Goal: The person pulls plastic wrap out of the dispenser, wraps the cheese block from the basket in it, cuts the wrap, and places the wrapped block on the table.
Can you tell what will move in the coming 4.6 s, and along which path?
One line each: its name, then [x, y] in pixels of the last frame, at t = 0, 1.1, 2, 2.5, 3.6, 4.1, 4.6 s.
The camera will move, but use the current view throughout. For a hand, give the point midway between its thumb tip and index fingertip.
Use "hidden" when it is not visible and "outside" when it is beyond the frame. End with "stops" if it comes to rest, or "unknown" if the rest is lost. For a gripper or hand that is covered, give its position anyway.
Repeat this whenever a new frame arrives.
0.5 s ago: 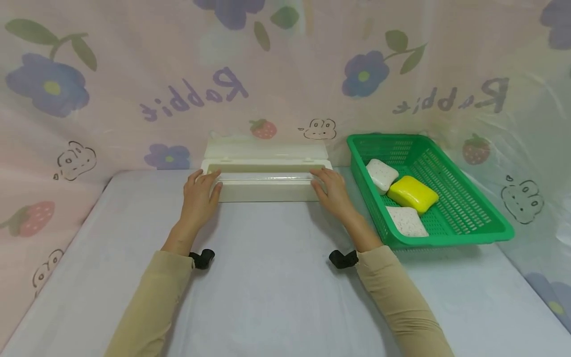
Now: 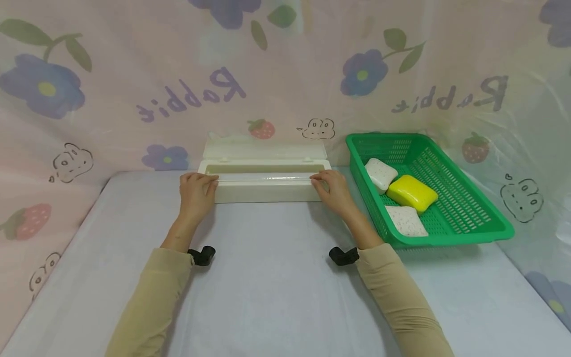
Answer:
clear plastic wrap sheet: [265, 179] [264, 178] [266, 175] [266, 171] [266, 161] [265, 157] [266, 153]
left hand: [217, 180] [212, 172] [209, 164] [206, 157] [196, 139] [187, 133] [178, 128]
right hand: [315, 180] [317, 170] [323, 159] [327, 152] [339, 134] [345, 127] [354, 121]

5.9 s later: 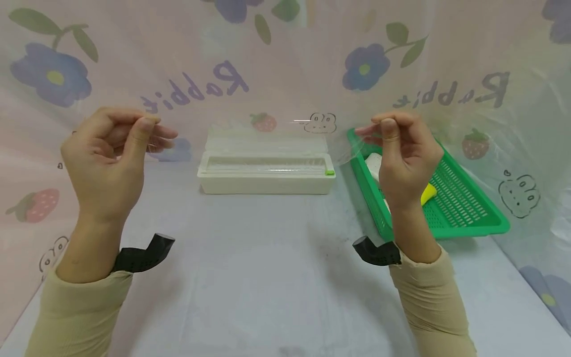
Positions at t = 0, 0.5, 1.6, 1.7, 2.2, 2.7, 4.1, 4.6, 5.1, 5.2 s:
clear plastic wrap sheet: [266, 145] [267, 163] [267, 184] [267, 186] [267, 196] [267, 205] [265, 226] stops
left hand: [155, 118] [175, 156] [197, 179] [198, 182] [205, 193] [209, 211] [210, 244] [207, 254] [214, 251] [214, 250]
right hand: [383, 117] [366, 146] [338, 176] [336, 179] [329, 193] [326, 212] [322, 254] [324, 258] [328, 245] [331, 236]

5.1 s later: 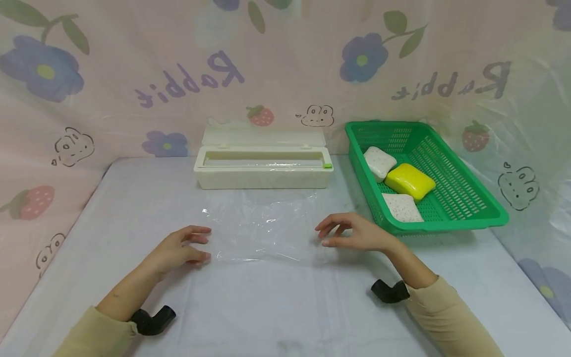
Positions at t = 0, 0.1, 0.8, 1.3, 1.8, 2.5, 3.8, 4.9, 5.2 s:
white speckled cheese block: [402, 209] [402, 209] [402, 209] [402, 209] [402, 208] [402, 199] [364, 150] [295, 184] [284, 197]
right hand: [325, 239] [327, 230] [391, 180] [394, 198] [407, 201] [414, 188] [383, 143] [311, 173] [297, 187]

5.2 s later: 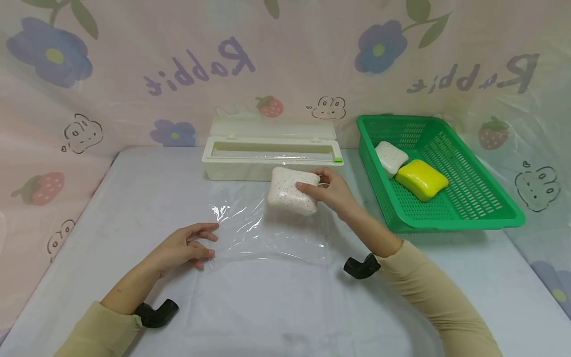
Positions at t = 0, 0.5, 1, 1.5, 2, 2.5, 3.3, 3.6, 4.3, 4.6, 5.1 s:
white speckled cheese block: [294, 191] [276, 207] [271, 216] [274, 219] [273, 219] [273, 219] [273, 219] [273, 219] [273, 219] [277, 222] [277, 225]
left hand: [216, 241] [216, 242] [217, 244] [218, 245] [216, 257] [217, 264] [207, 250] [210, 239] [218, 223] stops
right hand: [306, 181] [287, 196] [281, 204] [284, 204] [299, 226] [321, 270] [335, 250] [335, 236] [332, 221] [330, 219] [327, 223]

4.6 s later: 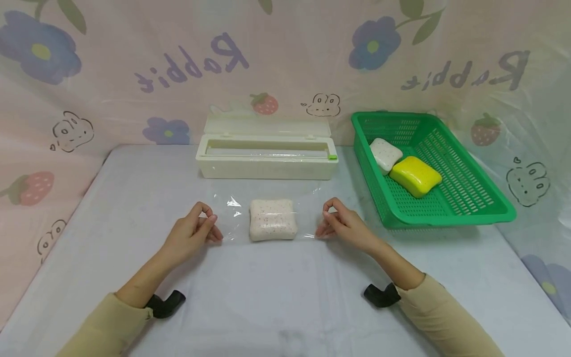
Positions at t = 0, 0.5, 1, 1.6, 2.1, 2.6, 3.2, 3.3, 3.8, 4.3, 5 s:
clear plastic wrap sheet: [269, 210] [269, 213] [270, 214] [270, 214] [270, 214] [270, 214] [270, 213] [270, 212] [270, 202] [270, 191] [270, 186]
white speckled cheese block: [273, 220] [273, 223] [272, 224] [273, 223] [272, 223] [273, 223] [273, 222] [272, 221] [272, 212] [272, 197] [271, 188]
left hand: [215, 220] [216, 224] [219, 232] [220, 220] [254, 231] [260, 235] [260, 234] [260, 232] [260, 217] [260, 199] [258, 182]
right hand: [326, 216] [322, 220] [322, 222] [323, 208] [297, 228] [289, 235] [289, 233] [288, 231] [291, 210] [292, 189] [296, 177]

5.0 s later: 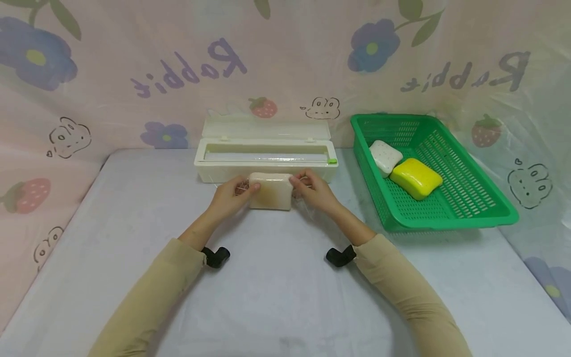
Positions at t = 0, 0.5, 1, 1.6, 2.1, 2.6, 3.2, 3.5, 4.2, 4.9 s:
clear plastic wrap sheet: [269, 189] [270, 186] [270, 188] [272, 189] [272, 188] [286, 191] stops
left hand: [257, 186] [253, 183] [236, 193] [226, 188] [204, 185] [210, 165] [244, 157] [261, 154] [292, 157] [315, 157]
right hand: [295, 180] [300, 182] [313, 179] [314, 179] [321, 176] [339, 164] [327, 165] stops

